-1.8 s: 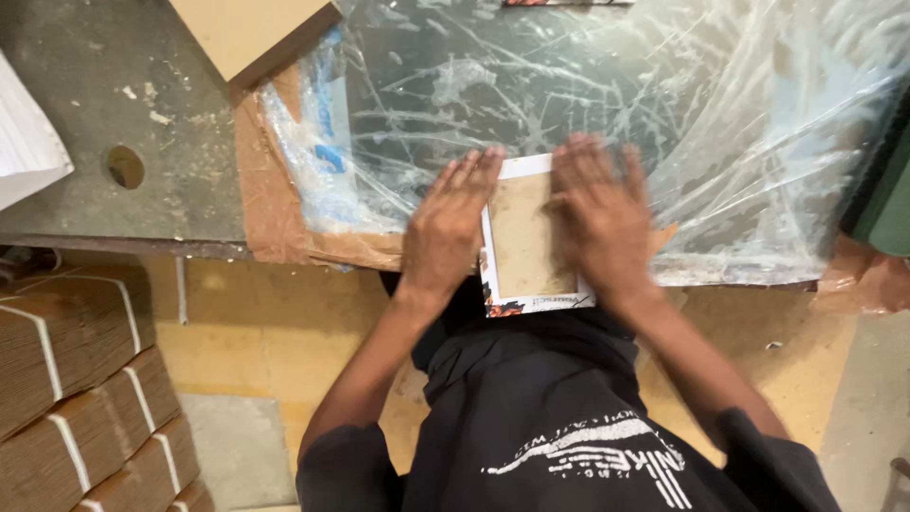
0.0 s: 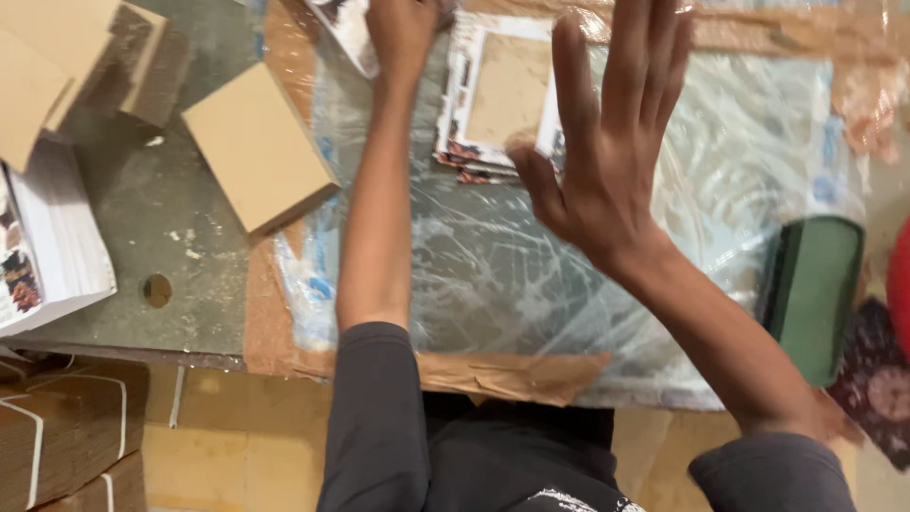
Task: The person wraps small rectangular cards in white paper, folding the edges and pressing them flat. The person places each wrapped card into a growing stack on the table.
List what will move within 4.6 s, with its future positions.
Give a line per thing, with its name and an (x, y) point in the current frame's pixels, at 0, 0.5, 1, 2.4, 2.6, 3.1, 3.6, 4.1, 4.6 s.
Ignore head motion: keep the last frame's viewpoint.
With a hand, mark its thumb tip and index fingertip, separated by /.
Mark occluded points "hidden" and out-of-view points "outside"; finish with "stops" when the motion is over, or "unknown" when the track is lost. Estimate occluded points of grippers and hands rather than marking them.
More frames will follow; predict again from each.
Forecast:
card wrapped in floral white paper: (348, 21) hidden hidden (530, 288) (539, 283) (540, 295) (542, 292) (537, 336) (518, 323)
right hand: (517, 146)/(580, 50) (610, 22)/(579, 3) (640, 240)/(651, 176) (557, 283)/(541, 259) (542, 284)/(525, 252) (602, 248)/(594, 221) (519, 300)/(516, 237) (562, 338)/(554, 288) (534, 319)/(517, 282)

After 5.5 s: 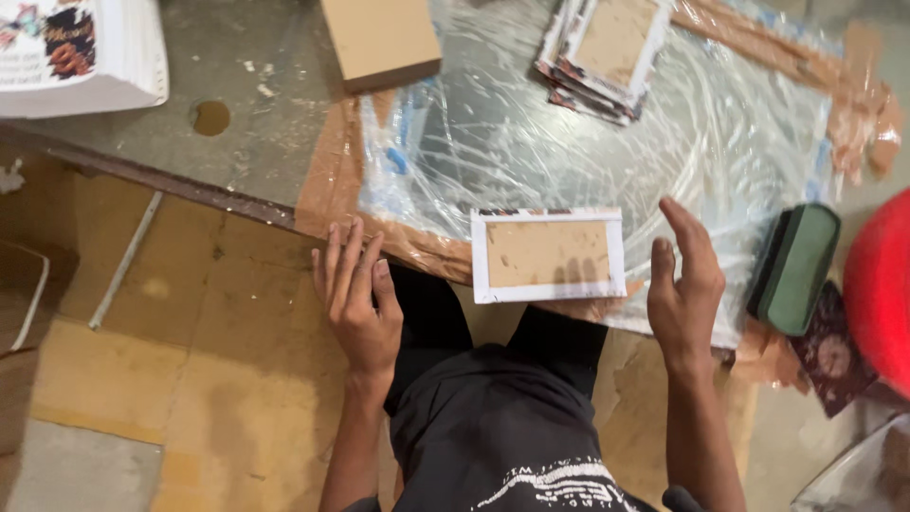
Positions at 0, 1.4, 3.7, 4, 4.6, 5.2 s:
card wrapped in floral white paper: (547, 255) (547, 255) (547, 255) (530, 264) (545, 245) (536, 268)
left hand: (379, 260)/(381, 237) (367, 160)/(344, 142) (273, 336)/(296, 181) (425, 235)/(410, 178) (480, 196)/(485, 231) (516, 246)/(515, 168)
right hand: (664, 239)/(669, 202) (634, 219)/(646, 174) (569, 239)/(587, 153) (529, 294)/(524, 218) (594, 216)/(575, 252) (555, 243)/(551, 225)

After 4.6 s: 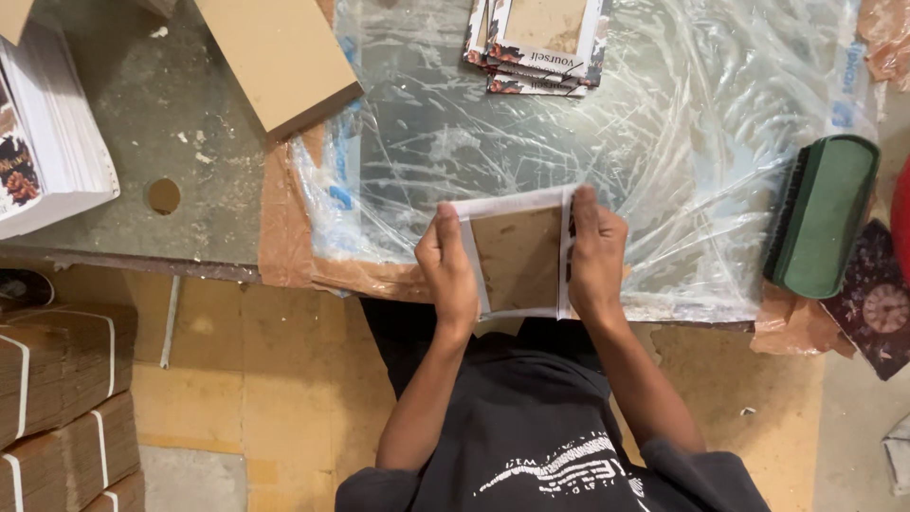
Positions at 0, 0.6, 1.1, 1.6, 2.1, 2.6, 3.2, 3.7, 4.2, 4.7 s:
card wrapped in floral white paper: (518, 256) (523, 276) (520, 275) (519, 288) (545, 281) (535, 278) (519, 294) (515, 286) (515, 294) (543, 13)
left hand: (448, 207)/(462, 242) (507, 243)/(491, 162) (490, 235)/(495, 194) (502, 334)/(461, 281) (497, 247)/(508, 241) (502, 241)/(502, 228) (509, 257)/(500, 210) (479, 259)/(490, 224) (452, 308)/(447, 264) (535, 80)/(559, 26)
right hand: (587, 202)/(571, 244) (550, 235)/(546, 213) (558, 228)/(544, 206) (542, 291)/(527, 259) (584, 259)/(590, 241) (586, 231)/(580, 224) (546, 257)/(545, 227) (545, 267)/(527, 231) (593, 285)/(582, 244) (655, 290)/(649, 259)

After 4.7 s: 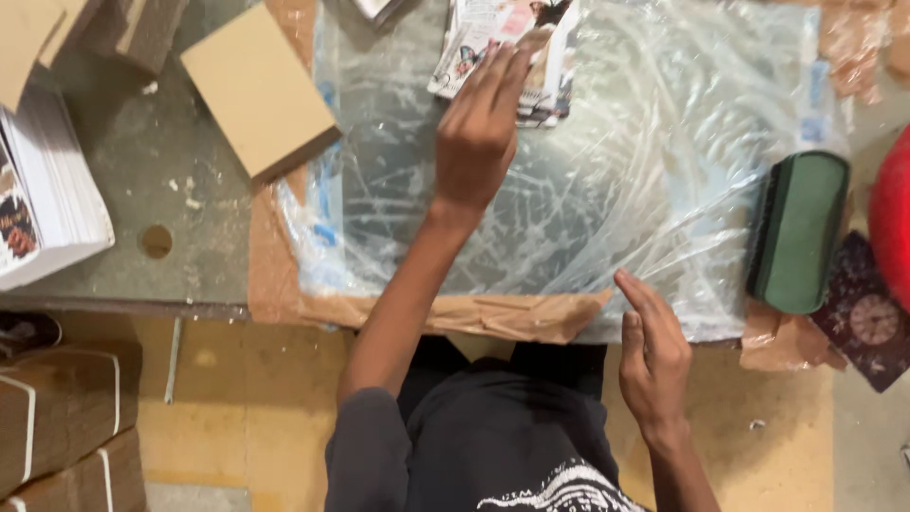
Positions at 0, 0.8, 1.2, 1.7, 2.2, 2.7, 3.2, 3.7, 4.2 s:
card wrapped in floral white paper: (500, 43) (504, 66) stops
card wrapped in floral white paper: hidden outside outside (543, 259) (514, 262) (502, 265) (506, 258) (495, 239) (517, 273)
left hand: (500, 105)/(514, 55) outside outside (508, 263)/(505, 231) (475, 245)/(465, 209) (456, 253)/(458, 232) (435, 295)/(434, 272) (494, 297)/(467, 252) (499, 265)/(504, 224)
right hand: (631, 308)/(624, 276) (671, 291)/(660, 266) (661, 316)/(661, 279) (593, 280)/(585, 247) (539, 224)/(530, 202) (530, 241)/(520, 207) (526, 270)/(527, 205) (531, 237)/(534, 222) (556, 261)/(555, 238)

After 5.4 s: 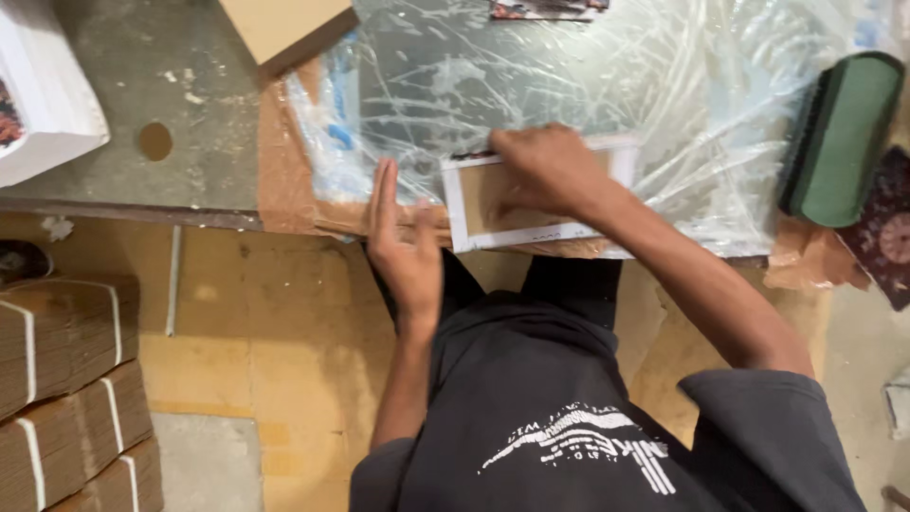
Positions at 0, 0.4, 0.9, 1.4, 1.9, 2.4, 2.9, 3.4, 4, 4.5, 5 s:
card wrapped in floral white paper: (537, 192) (525, 206) (525, 209) (527, 235) (520, 240) (515, 234) (527, 219) (530, 216) (527, 218) (524, 234) (527, 220)
left hand: (423, 198)/(394, 163) (465, 160)/(487, 174) (496, 158)/(495, 145) (505, 190)/(496, 135) (478, 205)/(490, 154) (500, 285)/(454, 227) (502, 176)/(503, 153) (484, 169)/(497, 176) (522, 198)/(491, 122) (504, 193)/(497, 157) (474, 201)/(480, 170)
right hand: (498, 214)/(498, 145) (563, 156)/(562, 158) (560, 149)/(564, 128) (550, 186)/(538, 151) (532, 200)/(523, 162) (522, 237)/(511, 187) (573, 192)/(575, 174) (590, 168)/(577, 169) (554, 189)/(554, 146) (531, 198)/(521, 161) (580, 183)/(571, 152)

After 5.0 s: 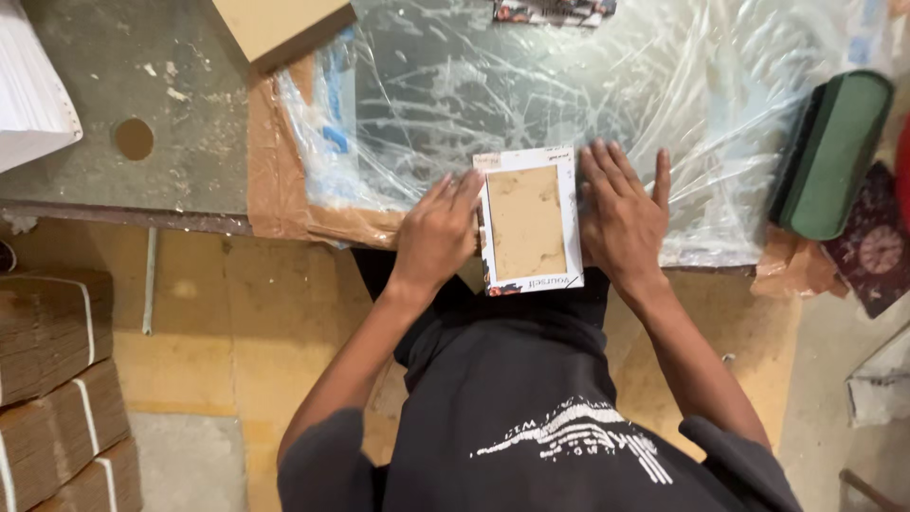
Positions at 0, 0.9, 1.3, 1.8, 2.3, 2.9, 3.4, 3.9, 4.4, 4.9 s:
card wrapped in floral white paper: (528, 222) outside outside stops
card wrapped in floral white paper: hidden outside outside outside (565, 221) (561, 196) (550, 194) (553, 204) (549, 196) (578, 184)
left hand: (475, 201)/(481, 170) outside outside outside (533, 222)/(539, 174) (507, 185)/(492, 150) (508, 191)/(510, 153) (479, 202)/(487, 174) (473, 222)/(469, 191) (517, 218)/(511, 190)
right hand: (582, 186)/(574, 154) (711, 231)/(699, 205) (721, 218)/(711, 192) (657, 183)/(722, 123) (604, 209)/(613, 182) (579, 159)/(572, 134) (569, 166)/(554, 130) (607, 163)/(588, 137) (531, 224)/(529, 131) (657, 149)/(648, 111)

